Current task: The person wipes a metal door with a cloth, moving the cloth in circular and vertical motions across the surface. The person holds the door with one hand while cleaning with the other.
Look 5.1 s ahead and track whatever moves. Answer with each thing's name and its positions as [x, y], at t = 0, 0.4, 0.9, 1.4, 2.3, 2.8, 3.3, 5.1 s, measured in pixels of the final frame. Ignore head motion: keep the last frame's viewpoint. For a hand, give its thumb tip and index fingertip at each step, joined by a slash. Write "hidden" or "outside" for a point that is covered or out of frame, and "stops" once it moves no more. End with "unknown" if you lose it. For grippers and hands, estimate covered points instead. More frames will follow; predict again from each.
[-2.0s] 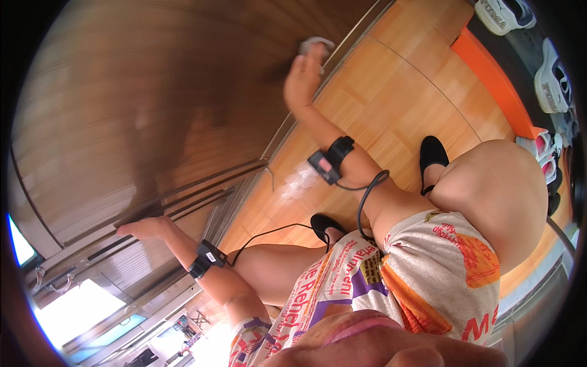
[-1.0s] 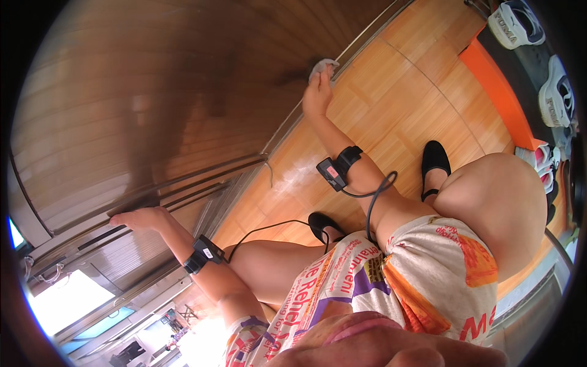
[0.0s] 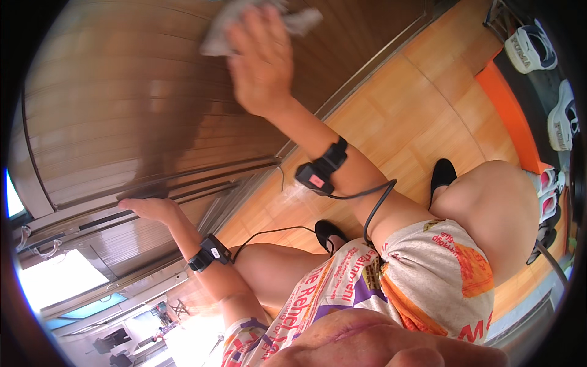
gray cleaning cloth: [252, 22] [253, 24] [315, 66] [282, 18] outside [277, 11] [320, 63] hidden
right hand: [237, 63]/[235, 38] [231, 63]/[234, 33] [300, 80]/[298, 71] [259, 34]/[264, 28] outside [260, 18]/[263, 14] [306, 62]/[309, 57] unknown

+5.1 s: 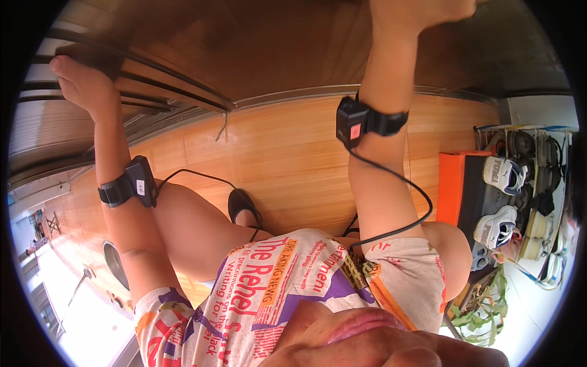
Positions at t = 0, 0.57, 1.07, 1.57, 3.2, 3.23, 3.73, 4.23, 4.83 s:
gray cleaning cloth: hidden [334, 89] [339, 77] outside [331, 73] [329, 76] [326, 79] [333, 49] outside
left hand: [56, 65]/[79, 54] [54, 67]/[82, 59] [56, 64]/[85, 59] [57, 65]/[85, 63] [80, 62]/[74, 63] [80, 63]/[74, 63] [65, 62]/[80, 53] [58, 66]/[81, 63] [57, 60]/[87, 56]

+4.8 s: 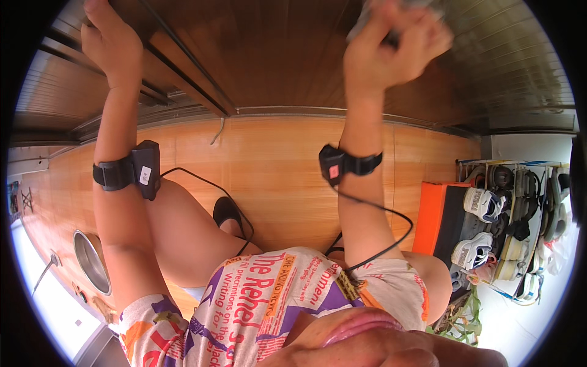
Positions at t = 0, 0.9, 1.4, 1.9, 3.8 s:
gray cleaning cloth: [393, 18] [346, 21] [334, 69] outside hidden
left hand: [91, 1]/[116, 13] outside/[124, 9] outside/[128, 11] [106, 2]/[126, 17] outside/[119, 22]
right hand: [383, 10]/[381, 14] outside [324, 63]/[325, 68] unknown

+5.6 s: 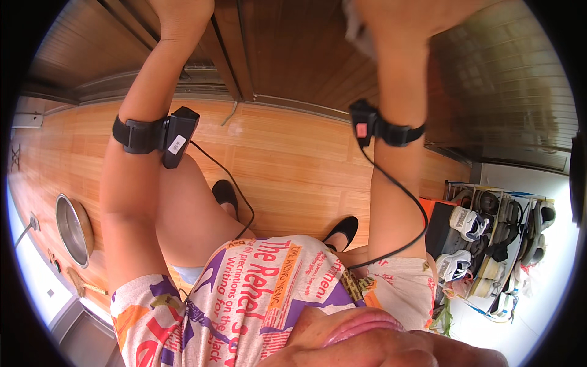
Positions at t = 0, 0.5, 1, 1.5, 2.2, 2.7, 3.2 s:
gray cleaning cloth: [361, 26] [322, 41] [319, 57] [302, 12] [298, 27] [281, 58] [288, 18]

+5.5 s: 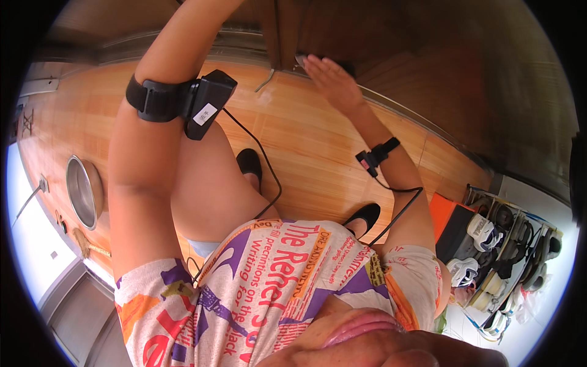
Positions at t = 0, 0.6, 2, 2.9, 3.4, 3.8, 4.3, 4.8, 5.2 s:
gray cleaning cloth: [307, 62] [378, 61] [310, 86] [371, 74] [376, 73] [341, 91] [344, 79] [351, 79] [357, 78]
right hand: [324, 74]/[307, 60] [401, 66]/[382, 53] [323, 81]/[326, 65] [384, 70]/[387, 79] [387, 69]/[393, 74] [353, 80]/[356, 87] [359, 66]/[361, 74] [451, 18]/[468, 13] [339, 79]/[342, 77]

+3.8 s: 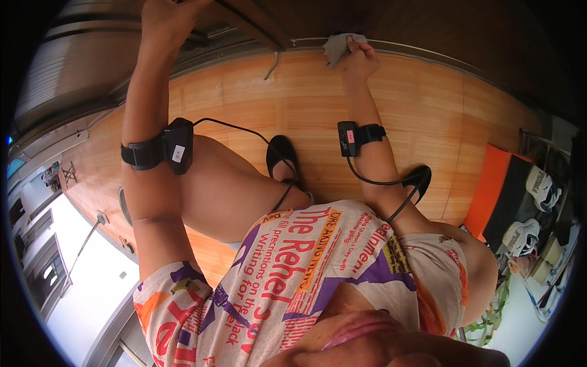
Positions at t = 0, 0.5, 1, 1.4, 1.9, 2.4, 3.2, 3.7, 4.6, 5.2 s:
gray cleaning cloth: [343, 47] [333, 34] [343, 31] [351, 28] outside outside [320, 30] [318, 29] [394, 45] [383, 37]
left hand: outside outside/[191, 12] outside/[184, 18] outside/[172, 26] outside/[190, 11] outside/[188, 9] outside outside [199, 1]/outside [192, 1]/outside
right hand: [351, 32]/[357, 38] [342, 14]/[349, 22] unknown

